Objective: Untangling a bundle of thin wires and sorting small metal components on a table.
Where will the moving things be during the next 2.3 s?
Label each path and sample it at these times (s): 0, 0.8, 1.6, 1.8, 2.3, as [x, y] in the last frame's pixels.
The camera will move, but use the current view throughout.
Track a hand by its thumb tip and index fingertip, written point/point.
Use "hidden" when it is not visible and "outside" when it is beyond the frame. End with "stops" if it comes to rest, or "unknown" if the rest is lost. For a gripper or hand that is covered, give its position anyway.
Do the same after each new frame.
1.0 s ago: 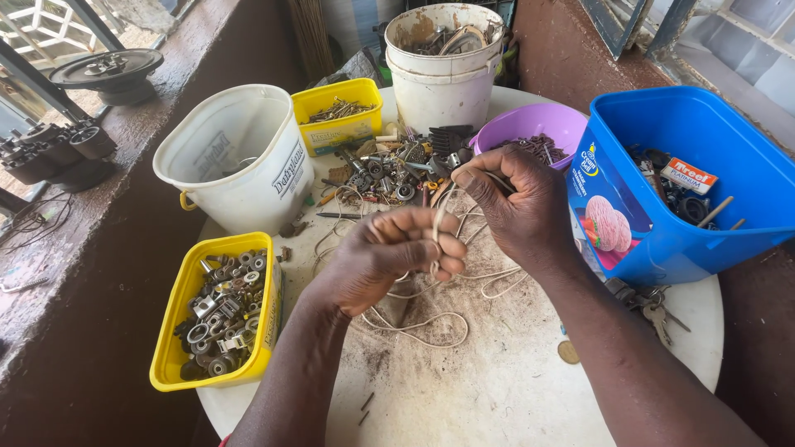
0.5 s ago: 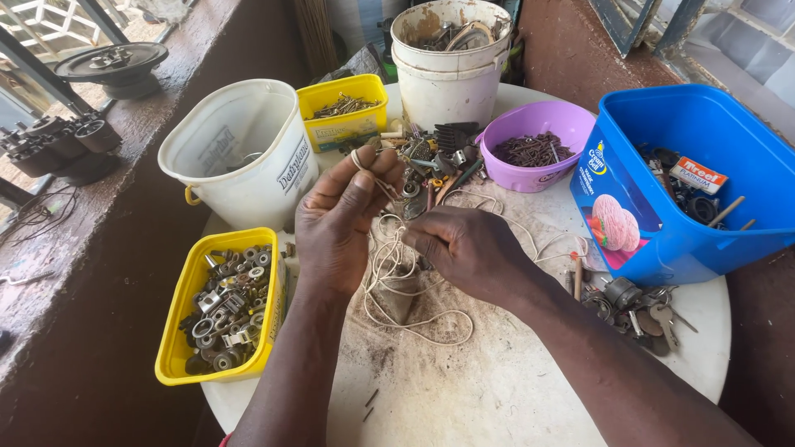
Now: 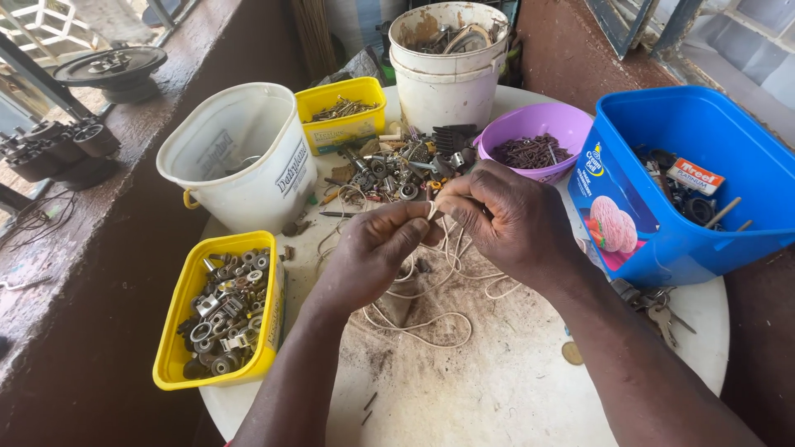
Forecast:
tangled thin white wire: [437, 248] [387, 256] [429, 246] [396, 252] [437, 247]
left hand: [426, 223]/[442, 217] [382, 194]/[390, 168] [410, 211]/[427, 194] [378, 191]/[390, 163] [426, 226]/[444, 220]
right hand: [440, 196]/[444, 195] [407, 240]/[413, 249] [446, 193]/[441, 201] [415, 233]/[414, 247] [456, 187]/[446, 194]

